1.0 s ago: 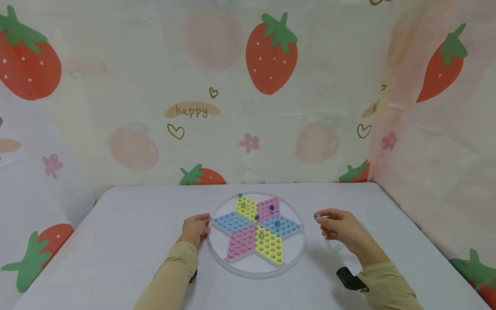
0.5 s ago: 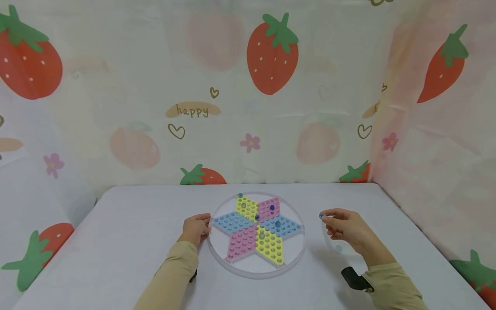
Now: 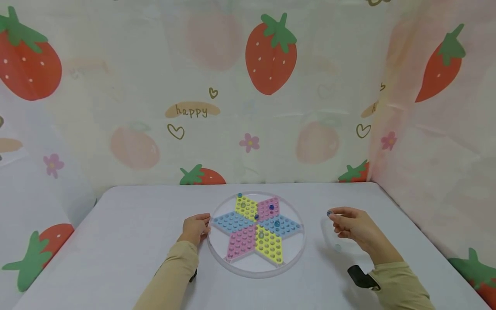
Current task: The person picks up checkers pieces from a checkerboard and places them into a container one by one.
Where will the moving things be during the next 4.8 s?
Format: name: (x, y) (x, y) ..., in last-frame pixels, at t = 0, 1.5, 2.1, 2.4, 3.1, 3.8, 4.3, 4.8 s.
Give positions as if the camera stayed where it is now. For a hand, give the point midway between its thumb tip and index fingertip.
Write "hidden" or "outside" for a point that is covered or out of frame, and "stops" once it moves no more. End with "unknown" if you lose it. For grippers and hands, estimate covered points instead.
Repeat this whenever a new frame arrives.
light blue glass marble: (329, 213) (336, 224) hidden hidden hidden (337, 234) stops
right hand: (319, 210) (326, 218) (330, 216) (324, 202) (300, 194) (275, 213) (272, 217) (271, 219)

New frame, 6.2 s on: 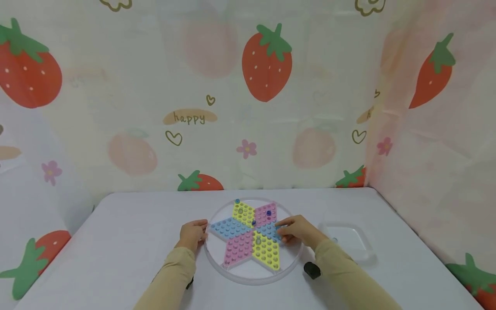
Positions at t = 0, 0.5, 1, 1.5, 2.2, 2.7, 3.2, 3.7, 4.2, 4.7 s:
light blue glass marble: (277, 227) (291, 221) (310, 219) (326, 217) (337, 216) (338, 220) (336, 224) (334, 231) (333, 239) (333, 239)
right hand: (272, 223) (284, 217) (300, 215) (315, 213) (326, 213) (327, 217) (324, 223) (324, 225) (325, 215) (316, 200)

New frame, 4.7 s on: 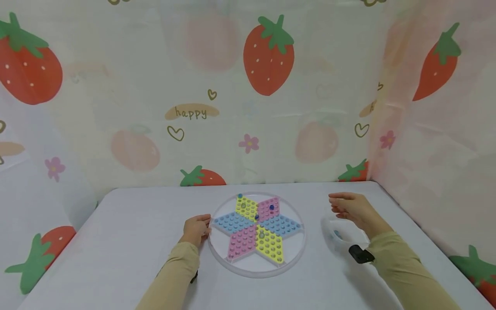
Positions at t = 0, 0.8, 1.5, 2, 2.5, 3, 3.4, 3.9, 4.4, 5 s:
dark blue glass marble: (271, 208) (271, 208) (271, 208) (271, 208) (272, 207) (272, 207) (277, 205) (286, 202) (303, 200) (325, 204)
right hand: (319, 195) (293, 190) (270, 198) (267, 204) (265, 205) (266, 205) (270, 203) (279, 200) (293, 198) (314, 202)

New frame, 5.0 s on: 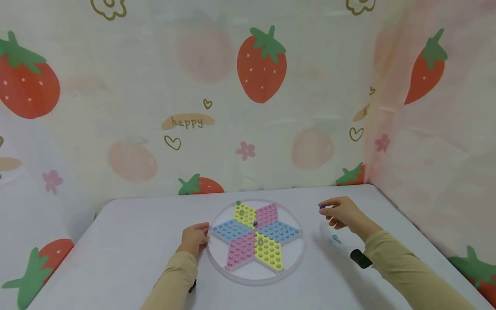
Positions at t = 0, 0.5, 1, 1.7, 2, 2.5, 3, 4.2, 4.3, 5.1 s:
dark blue glass marble: (322, 208) (333, 213) (337, 222) (338, 230) (336, 234) stops
right hand: (311, 206) (321, 211) (326, 218) (328, 222) (329, 219) (314, 203) (292, 205) (257, 235) stops

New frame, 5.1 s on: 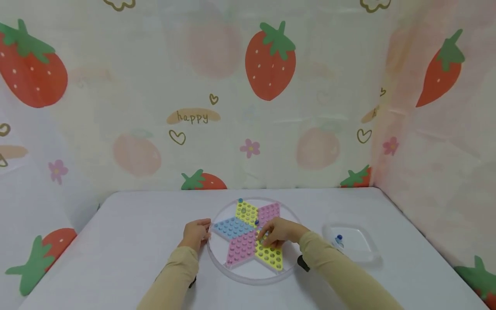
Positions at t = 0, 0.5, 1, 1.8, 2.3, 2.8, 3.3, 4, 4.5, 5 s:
clear glass marble: (261, 240) (262, 238) (272, 234) (311, 228) (333, 227) (347, 225) (349, 225) (343, 229) (343, 231) (347, 236)
right hand: (258, 237) (258, 236) (266, 231) (300, 223) (321, 222) (333, 220) (336, 221) (331, 226) (332, 225) (333, 212)

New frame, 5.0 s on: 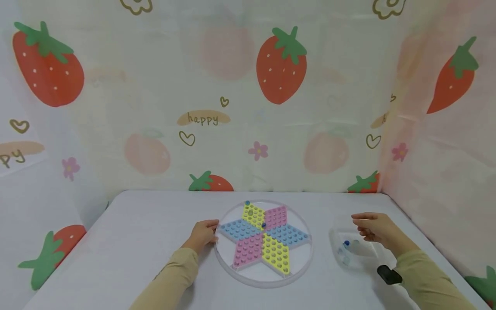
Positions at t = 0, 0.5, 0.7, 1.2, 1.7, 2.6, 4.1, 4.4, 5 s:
dark blue glass marble: (263, 225) (263, 225) (263, 225) (263, 225) (263, 225) (264, 224) (268, 224) (277, 220) (292, 218)
right hand: (340, 216) (326, 204) (318, 200) (298, 201) (276, 206) (259, 219) (263, 218) (271, 215) (285, 214)

